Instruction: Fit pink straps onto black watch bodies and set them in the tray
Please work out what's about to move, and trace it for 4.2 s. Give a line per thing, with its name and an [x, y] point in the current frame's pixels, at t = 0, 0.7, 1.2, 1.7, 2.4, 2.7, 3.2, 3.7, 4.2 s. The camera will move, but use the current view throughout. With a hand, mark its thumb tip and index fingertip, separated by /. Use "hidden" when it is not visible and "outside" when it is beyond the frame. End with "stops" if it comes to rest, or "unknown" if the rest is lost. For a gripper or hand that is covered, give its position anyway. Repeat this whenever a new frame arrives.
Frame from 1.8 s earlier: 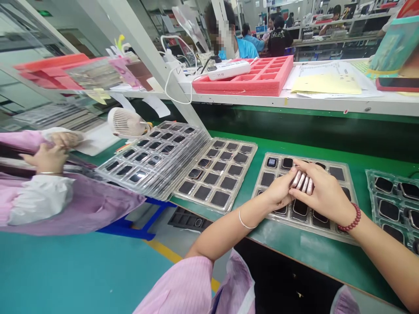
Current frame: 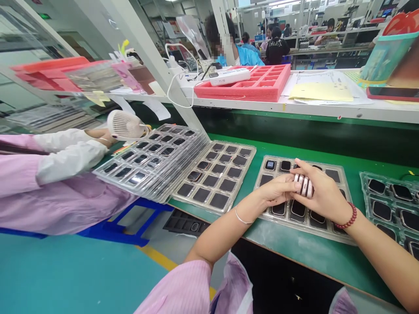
watch body with lit screen: [270, 164] [270, 164] [274, 169] [269, 170] [285, 176] [296, 183] [299, 187] stops
left hand: [305, 187]/[308, 186] [310, 186]/[306, 184] [285, 176]/[279, 171] [275, 176]/[270, 167] [291, 166]/[289, 172] [287, 177]/[291, 177] [283, 186]/[283, 181] [281, 182]/[281, 178] [276, 181]/[279, 175]
right hand: [292, 190]/[293, 161] [298, 191]/[292, 174] [297, 182]/[295, 180] [285, 178]/[277, 176] [298, 181]/[297, 182] [297, 183]/[295, 182] [309, 174]/[306, 173] [338, 170]/[331, 163] [335, 174]/[327, 171]

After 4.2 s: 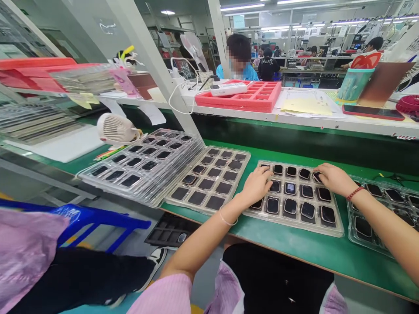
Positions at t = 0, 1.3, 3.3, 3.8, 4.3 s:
clear plastic tray of smartwatch bodies: [293, 194] [287, 196] [232, 200] [96, 148] [110, 148]
left hand: [269, 183]/[271, 177] [248, 200]/[251, 185] [172, 226]/[186, 217] [67, 167]/[71, 158] [85, 171]/[86, 162]

